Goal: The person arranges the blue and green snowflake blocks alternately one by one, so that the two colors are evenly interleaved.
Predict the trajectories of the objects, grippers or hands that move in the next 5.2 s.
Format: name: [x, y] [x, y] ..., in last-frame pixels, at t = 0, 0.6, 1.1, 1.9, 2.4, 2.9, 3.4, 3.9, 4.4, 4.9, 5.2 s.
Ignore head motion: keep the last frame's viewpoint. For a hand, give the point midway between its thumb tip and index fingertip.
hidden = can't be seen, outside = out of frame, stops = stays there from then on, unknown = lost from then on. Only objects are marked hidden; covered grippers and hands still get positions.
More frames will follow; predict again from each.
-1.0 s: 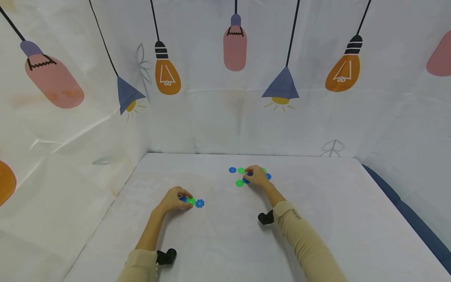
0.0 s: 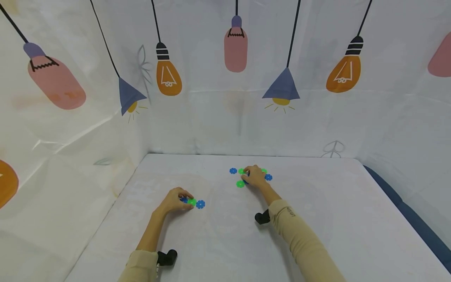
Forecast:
green snowflake block: [241, 171] [240, 172] [240, 172] [241, 175] [241, 175] [241, 175] [240, 174] [228, 187] [216, 201] [211, 206] [210, 206]
left hand: [192, 205] [192, 205] [192, 205] [192, 205] [201, 205] stops
right hand: [244, 175] [243, 174] [242, 174] [243, 177] [243, 177] [243, 177] [242, 176] [230, 190] [218, 205] [211, 210] [209, 210]

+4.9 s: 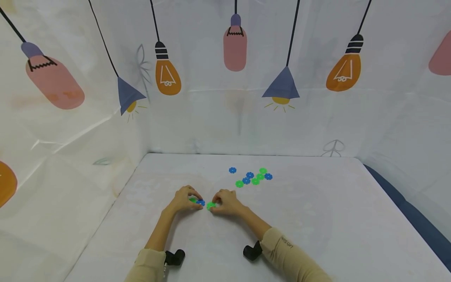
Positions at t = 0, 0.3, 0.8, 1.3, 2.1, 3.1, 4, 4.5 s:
right hand: [211, 209] [209, 210] [208, 211] [208, 211] [208, 210] [232, 183] [232, 172] [235, 175]

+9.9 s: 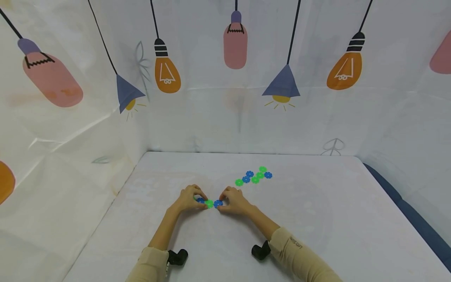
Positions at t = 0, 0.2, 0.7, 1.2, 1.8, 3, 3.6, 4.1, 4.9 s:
green snowflake block: [239, 183] [239, 183] [239, 183] [239, 183] [239, 183] [242, 189] [242, 189] [242, 190] [231, 197]
left hand: [207, 207] [207, 207] [207, 207] [206, 207] [207, 207] [209, 205] [219, 206] stops
right hand: [219, 208] [219, 208] [227, 199] [242, 185] [242, 186] [245, 193] [245, 193] [245, 193] [232, 201]

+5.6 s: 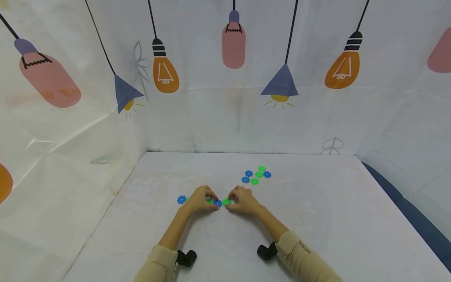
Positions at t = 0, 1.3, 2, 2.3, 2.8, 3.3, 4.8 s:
right hand: [228, 206] [227, 207] [241, 196] [250, 189] [249, 183] [246, 183] [244, 186]

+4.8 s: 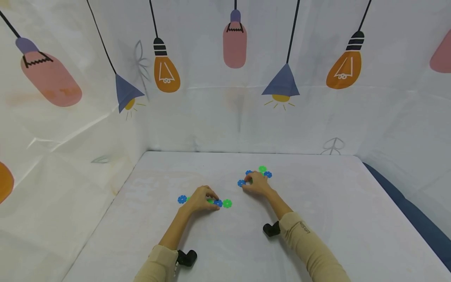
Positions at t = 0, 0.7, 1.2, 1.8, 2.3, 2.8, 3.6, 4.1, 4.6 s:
blue snowflake block: [242, 183] [241, 183] [242, 184] [241, 184] [241, 183] [238, 194] [237, 203] stops
left hand: [219, 207] [219, 207] [225, 206] stops
right hand: [245, 186] [245, 187] [245, 187] [245, 187] [245, 186] [242, 198] [240, 207] [240, 207] [251, 194]

